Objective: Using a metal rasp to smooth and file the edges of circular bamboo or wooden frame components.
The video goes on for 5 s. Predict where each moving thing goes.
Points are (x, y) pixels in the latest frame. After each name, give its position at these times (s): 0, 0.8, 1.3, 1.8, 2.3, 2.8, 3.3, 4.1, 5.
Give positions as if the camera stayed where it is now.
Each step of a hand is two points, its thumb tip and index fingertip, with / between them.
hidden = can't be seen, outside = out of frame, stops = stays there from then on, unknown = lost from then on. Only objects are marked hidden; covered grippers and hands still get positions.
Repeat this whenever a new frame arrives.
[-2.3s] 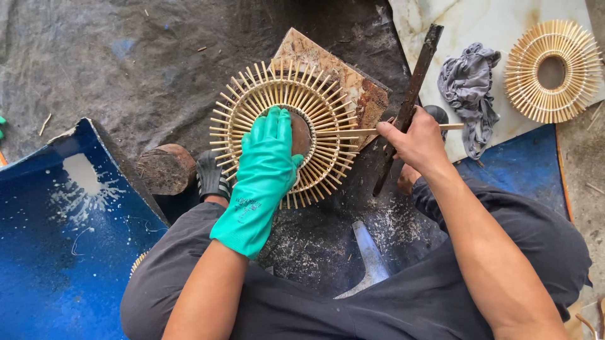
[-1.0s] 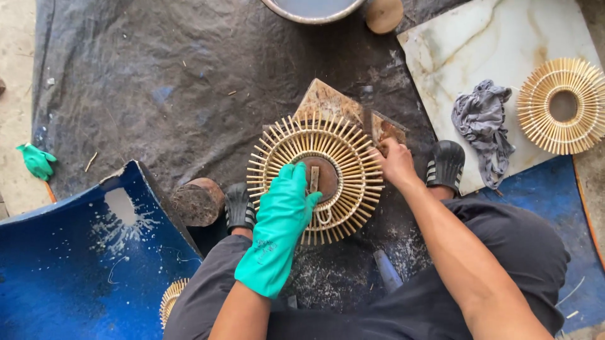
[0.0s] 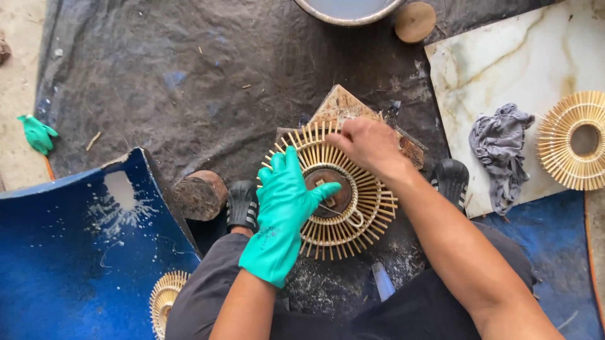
spoked bamboo ring frame with wooden center disc: (327, 189) (323, 186) (319, 179) (318, 178) (315, 176) (318, 174) (319, 173) (324, 190) (332, 169)
left hand: (334, 188)/(287, 146) (322, 195)/(280, 145) (324, 194)/(276, 142) (290, 182)/(276, 157) (289, 188)/(282, 173) (292, 183)/(287, 165) (292, 182)/(284, 160) (267, 182)/(245, 173) (276, 175)/(260, 162)
right hand: (330, 136)/(349, 136) (336, 135)/(356, 148) (354, 144)/(368, 157) (381, 143)/(392, 152) (344, 176)/(350, 172) (345, 182)/(354, 175) (344, 184)/(355, 179) (343, 265)/(328, 245) (405, 165)/(396, 157)

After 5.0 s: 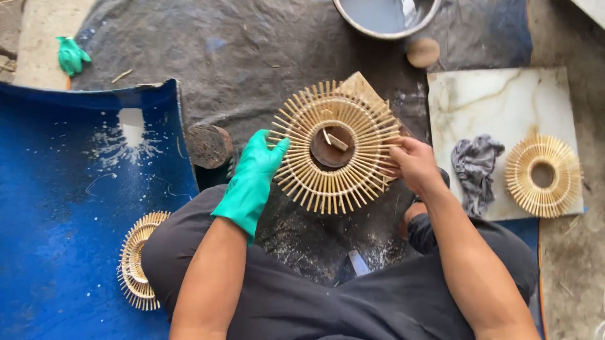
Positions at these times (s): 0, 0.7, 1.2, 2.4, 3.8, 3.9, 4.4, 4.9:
long dark metal rasp: (382, 125) (382, 125) (382, 125) (408, 163) (402, 250) (404, 247) (403, 243) (405, 239)
left hand: (287, 140)/(274, 133) (343, 165)/(348, 119) (336, 158)/(351, 128) (340, 162)/(335, 122) (351, 157)/(356, 132) (353, 164)/(357, 135) (354, 164)/(353, 121) (355, 162)/(355, 125)
right hand: (394, 150)/(387, 146) (386, 138)/(381, 136) (391, 147)/(394, 150) (405, 151)/(398, 156) (408, 214)/(399, 220) stops

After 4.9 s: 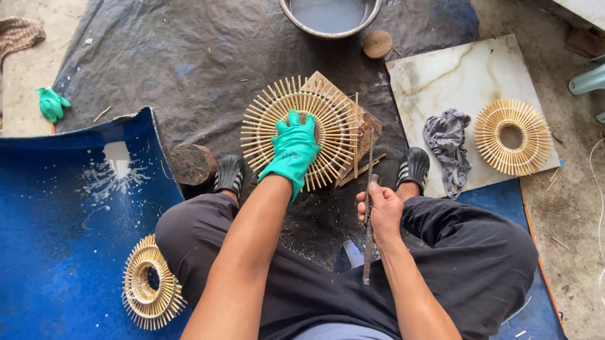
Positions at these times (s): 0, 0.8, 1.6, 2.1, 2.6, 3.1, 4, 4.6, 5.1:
left hand: (315, 149)/(309, 115) (313, 153)/(306, 117) (310, 157)/(308, 120) (303, 159)/(312, 126) (305, 145)/(305, 119) (307, 149)/(305, 117) (305, 146)/(300, 113) (306, 144)/(305, 116) (313, 148)/(308, 115)

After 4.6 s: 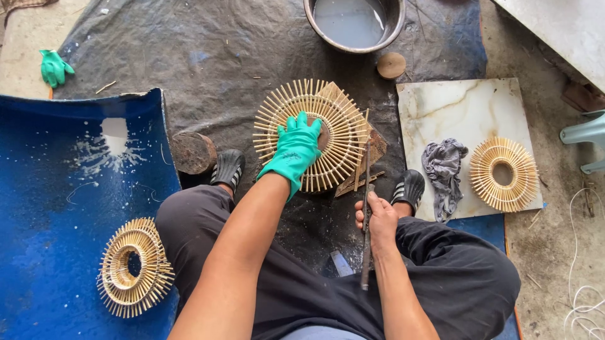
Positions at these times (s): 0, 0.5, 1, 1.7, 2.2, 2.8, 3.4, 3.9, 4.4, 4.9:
spoked bamboo ring frame with wooden center disc: (310, 134) (310, 135) (313, 133) (311, 136) (311, 136) (313, 136) (314, 137) (312, 126) (310, 122) (311, 119)
long dark metal rasp: (367, 215) (366, 215) (371, 212) (368, 216) (368, 216) (372, 218) (378, 237) (347, 241) stops
left hand: (316, 151)/(319, 123) (323, 155)/(322, 123) (322, 152)/(326, 126) (324, 154)/(315, 120) (324, 158)/(319, 126) (313, 156)/(326, 128) (310, 159)/(326, 126) (323, 146)/(334, 129) stops
right hand: (373, 193)/(367, 201) (374, 193)/(367, 200) (375, 191)/(370, 199) (374, 193)/(367, 200) (376, 194)/(369, 201) (379, 195)/(372, 202) (374, 207)/(372, 216) (346, 201)/(353, 201) (363, 141)/(352, 149) (361, 141)/(353, 143)

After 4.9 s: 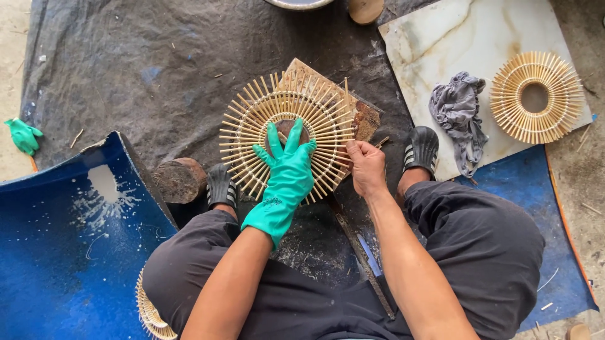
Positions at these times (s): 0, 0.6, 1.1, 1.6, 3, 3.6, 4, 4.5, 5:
spoked bamboo ring frame with wooden center disc: (286, 137) (291, 139) (288, 138) (286, 139) (288, 138) (287, 144) (286, 145) (287, 144) (291, 149)
long dark metal rasp: (362, 255) (362, 255) (362, 255) (362, 255) (362, 255) (360, 249) (374, 247) (367, 236) (377, 238)
left hand: (304, 162)/(315, 145) (308, 163)/(310, 141) (308, 160)/(297, 142) (306, 162)/(296, 140) (312, 158)/(269, 130) (306, 158)/(273, 129) (307, 160)/(276, 130) (306, 161)/(277, 129) (305, 165)/(283, 127)
right hand: (352, 141)/(344, 145) (355, 140)/(343, 148) (353, 140)/(340, 146) (346, 141)/(337, 147) (349, 146)/(342, 151) (347, 232)/(347, 215) (380, 214)/(371, 218) (367, 205)/(361, 214) (375, 198)/(370, 207)

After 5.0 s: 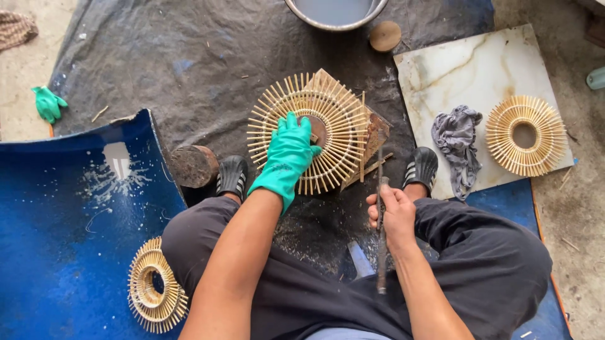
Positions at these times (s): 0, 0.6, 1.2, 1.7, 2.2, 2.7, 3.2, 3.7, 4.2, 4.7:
long dark metal rasp: (381, 219) (375, 219) (382, 217) (384, 219) (383, 211) (386, 213) (384, 210) (387, 213) (387, 208) (370, 226)
left hand: (318, 149)/(303, 113) (313, 146)/(309, 123) (313, 150)/(315, 124) (324, 154)/(316, 125) (320, 152)/(303, 115) (323, 154)/(305, 117) (325, 150)/(310, 119) (321, 154)/(310, 116) (329, 154)/(307, 118) (329, 152)/(302, 118)
right hand: (381, 183)/(376, 192) (377, 187)/(371, 195) (381, 184)/(375, 193) (381, 181)/(376, 191) (385, 181)/(379, 190) (382, 180)/(378, 189) (380, 180)/(375, 188) (385, 176)/(379, 185) (382, 178)/(377, 186) (371, 196)/(367, 204)

